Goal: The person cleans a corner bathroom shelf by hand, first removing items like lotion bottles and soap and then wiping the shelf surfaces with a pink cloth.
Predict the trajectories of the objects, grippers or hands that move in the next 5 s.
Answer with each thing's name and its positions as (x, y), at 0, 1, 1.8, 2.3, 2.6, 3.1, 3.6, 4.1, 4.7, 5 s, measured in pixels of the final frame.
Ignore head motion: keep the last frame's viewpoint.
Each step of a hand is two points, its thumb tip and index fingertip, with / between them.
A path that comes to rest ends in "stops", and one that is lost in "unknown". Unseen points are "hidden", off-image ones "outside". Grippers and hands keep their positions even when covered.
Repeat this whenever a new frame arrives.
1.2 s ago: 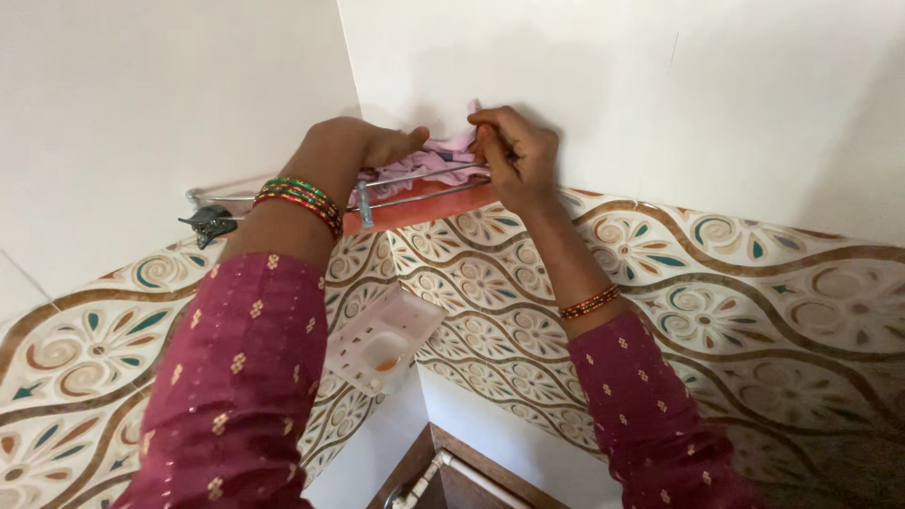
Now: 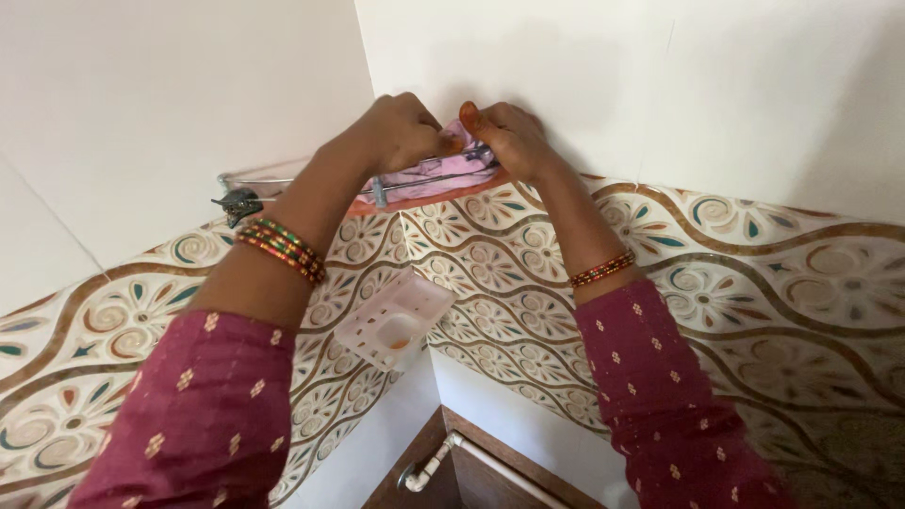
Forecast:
pink cloth: (441, 165) (343, 96) (372, 158) (391, 139) (379, 133) (415, 159) (424, 152) (406, 152) (390, 166) (382, 168)
left hand: (457, 146)/(432, 149) (321, 82)/(298, 77) (351, 127)/(337, 151) (344, 123)/(328, 129) (357, 95)/(352, 103) (392, 119)/(370, 126) (384, 151)/(370, 154) (377, 137)/(352, 142) (363, 94)/(346, 160) (351, 82)/(353, 154)
right hand: (466, 117)/(490, 144) (380, 108)/(377, 99) (395, 136)/(406, 147) (407, 121)/(398, 113) (388, 108)/(381, 102) (409, 111)/(408, 135) (400, 135)/(415, 143) (403, 145)/(423, 137) (384, 125)/(432, 147) (372, 117)/(401, 149)

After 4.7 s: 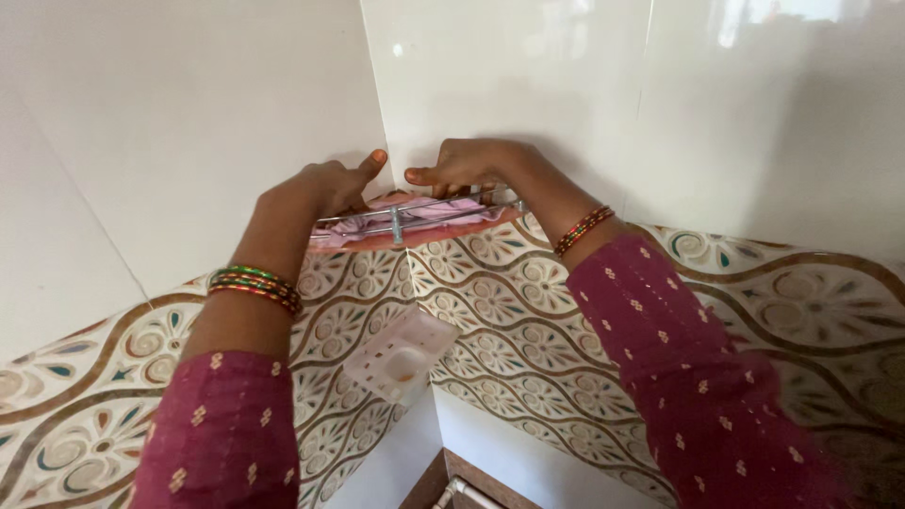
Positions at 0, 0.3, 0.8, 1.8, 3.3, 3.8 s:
pink cloth: (404, 216) (398, 218) (411, 218) (411, 203) (425, 207) (400, 196)
left hand: (385, 153)/(363, 210) (376, 143)/(370, 205) (393, 156)/(364, 202) (407, 209)/(372, 208) (355, 188)/(349, 182) (354, 187)/(340, 175)
right hand: (402, 180)/(442, 200) (393, 173)/(416, 201) (419, 188)/(448, 203) (416, 203)/(428, 196) (406, 177)/(437, 201) (389, 179)/(413, 190)

